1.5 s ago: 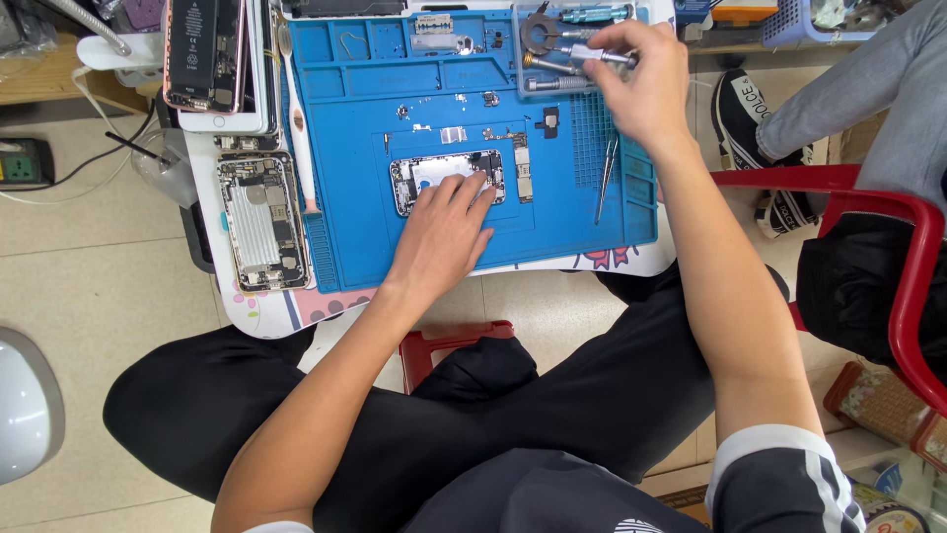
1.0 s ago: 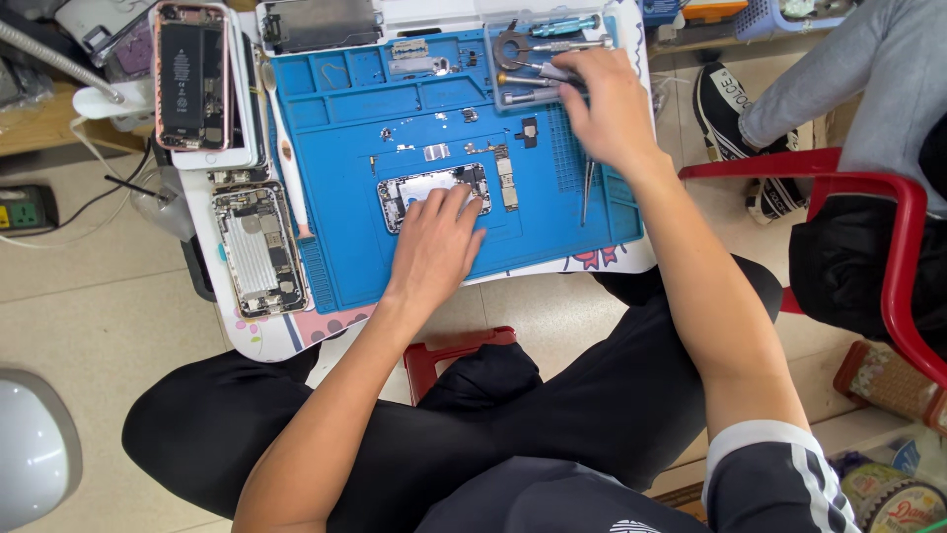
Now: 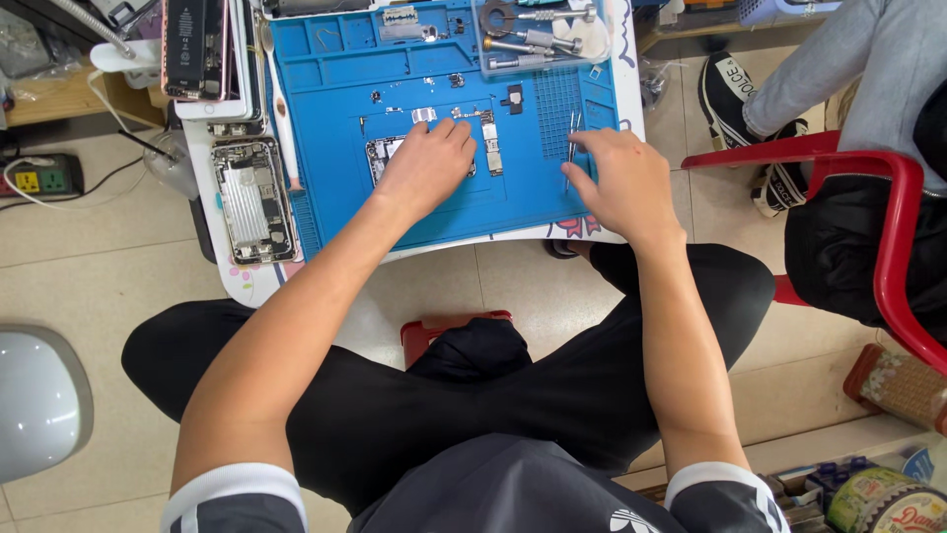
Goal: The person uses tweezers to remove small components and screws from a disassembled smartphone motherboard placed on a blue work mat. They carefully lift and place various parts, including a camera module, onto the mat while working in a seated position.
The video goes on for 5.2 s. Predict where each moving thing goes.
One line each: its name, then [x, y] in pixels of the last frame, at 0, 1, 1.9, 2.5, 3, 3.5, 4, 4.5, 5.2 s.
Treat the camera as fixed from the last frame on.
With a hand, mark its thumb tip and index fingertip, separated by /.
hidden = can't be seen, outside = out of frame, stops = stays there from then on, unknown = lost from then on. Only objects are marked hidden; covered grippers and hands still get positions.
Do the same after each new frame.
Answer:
curved metal tweezers: [571, 148] [571, 144] [562, 100] [502, 124] [492, 138] [493, 135] [492, 135] [492, 134] [483, 131]
left hand: [461, 151]/[459, 151] [453, 158]/[449, 160] [470, 198]/[461, 171] stops
right hand: [570, 166]/[571, 142] [562, 156]/[568, 130] [539, 106]/[535, 111] [474, 134]/[473, 135] [475, 148]/[471, 147] stops

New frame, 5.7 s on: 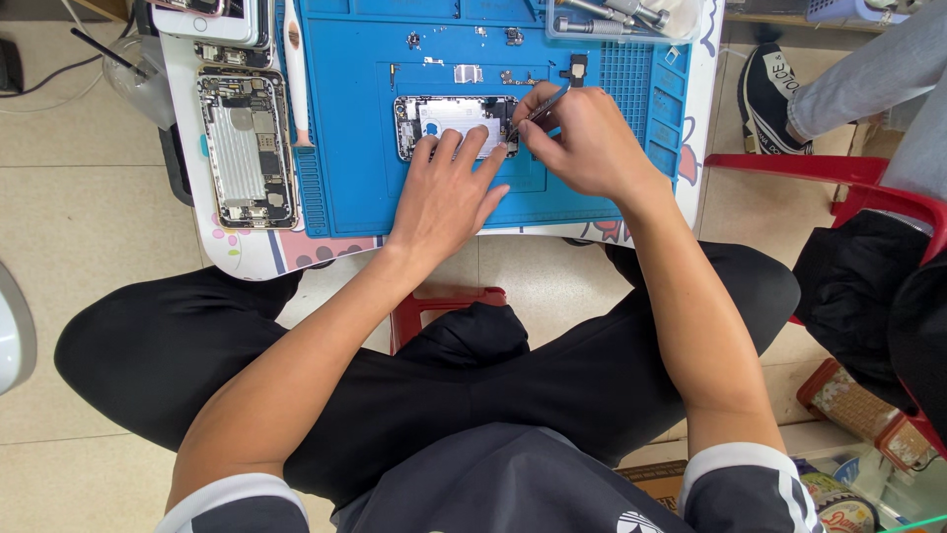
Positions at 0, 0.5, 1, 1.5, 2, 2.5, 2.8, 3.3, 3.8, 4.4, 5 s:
curved metal tweezers: [542, 108] [531, 98] [526, 92] [524, 99] [531, 82] [529, 103] [536, 99] [557, 116] [653, 173] [644, 126] [644, 126]
right hand: [522, 123]/[522, 135] [514, 113]/[518, 123] [510, 106]/[516, 120] [510, 114]/[515, 125] [515, 94]/[520, 122] [512, 113]/[513, 125] [515, 101]/[519, 128] [535, 107]/[535, 114] [646, 153]/[634, 135] [660, 37]/[653, 42] [632, 9]/outside

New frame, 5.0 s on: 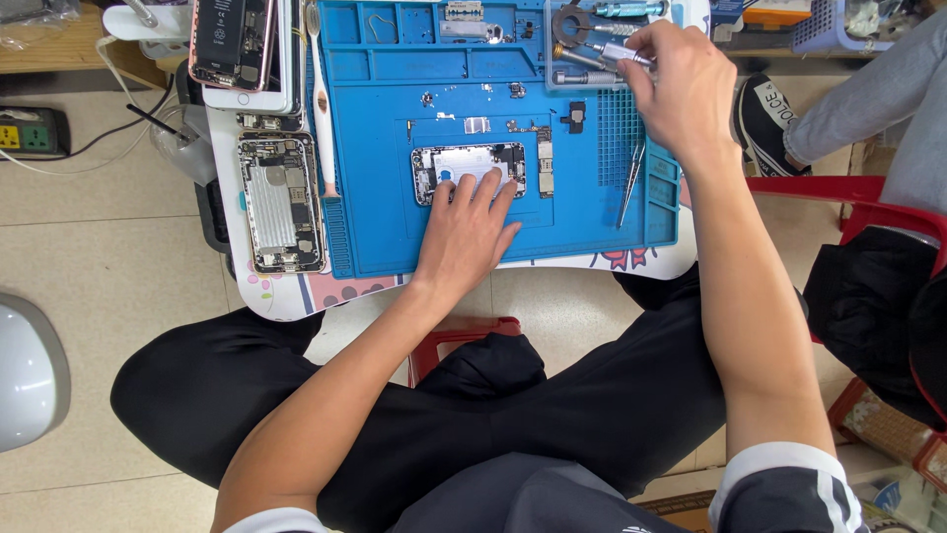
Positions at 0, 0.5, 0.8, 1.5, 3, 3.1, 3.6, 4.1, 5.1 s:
silver precision screwdriver: [620, 52] [596, 165] [568, 177] [556, 158] [529, 167] stops
left hand: [519, 224]/[510, 179] [519, 225]/[512, 185] [519, 225]/[513, 185] [508, 223]/[510, 190] [500, 220]/[512, 192] stops
right hand: [624, 61]/[638, 46] [576, 170]/[584, 161] [549, 189]/[555, 178] [534, 169]/[535, 161] [532, 167]/[529, 160] stops

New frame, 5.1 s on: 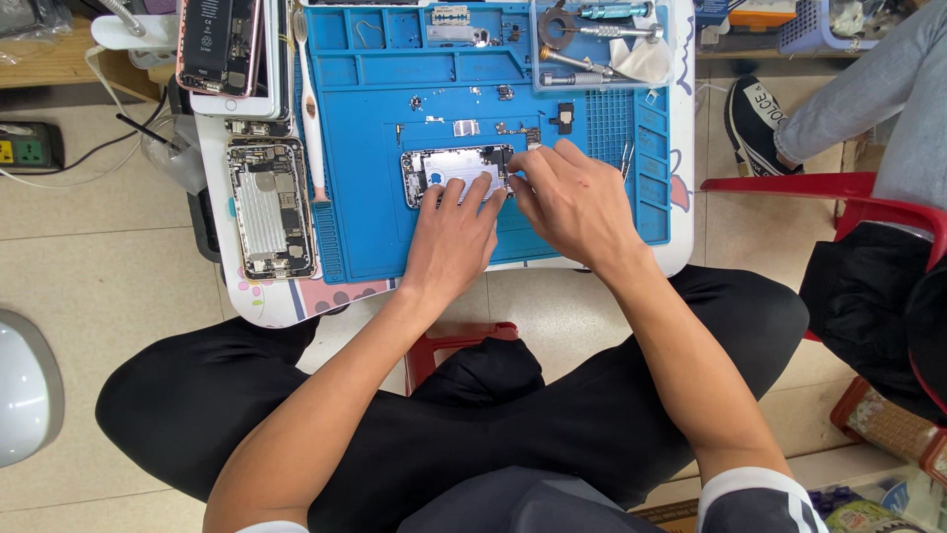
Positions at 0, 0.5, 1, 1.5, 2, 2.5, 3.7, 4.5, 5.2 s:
silver precision screwdriver: [516, 169] [515, 167] [512, 167] [522, 163] [600, 85] [604, 50] stops
curved metal tweezers: [626, 163] [626, 163] [626, 163] [626, 163] [626, 163] [626, 163] [607, 201] [552, 161] [541, 166]
right hand: [522, 174]/[517, 167] [524, 170]/[516, 162] [523, 172]/[513, 162] [535, 167]/[522, 156] [632, 87]/[622, 74] [630, 59]/[623, 42] [633, 175]/[615, 162] [527, 169]/[521, 167] [521, 173]/[520, 172]

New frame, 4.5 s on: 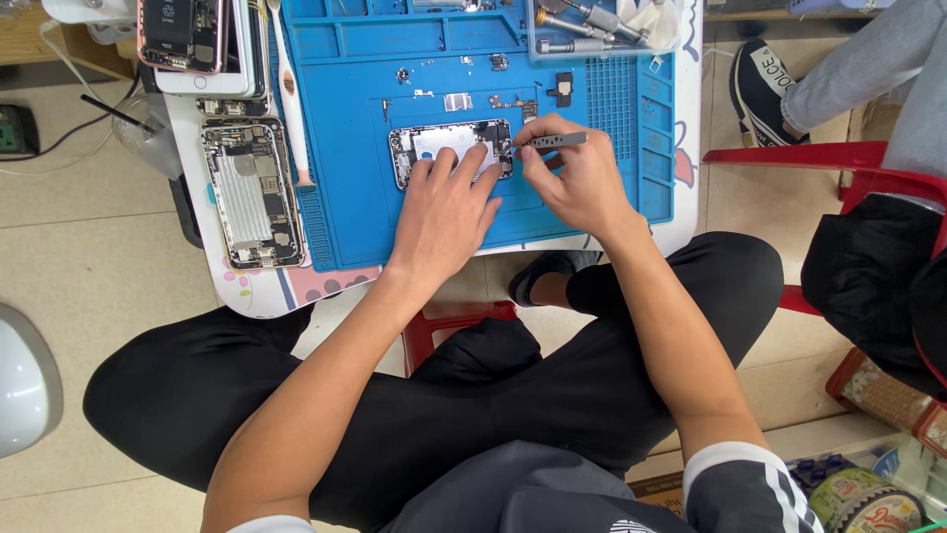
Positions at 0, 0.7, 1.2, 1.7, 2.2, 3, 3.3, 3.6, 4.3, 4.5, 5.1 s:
curved metal tweezers: [552, 142] [539, 147] [535, 146] [524, 142] [529, 127] [521, 141] [526, 124] [523, 137] [521, 134] [520, 123] [523, 122]

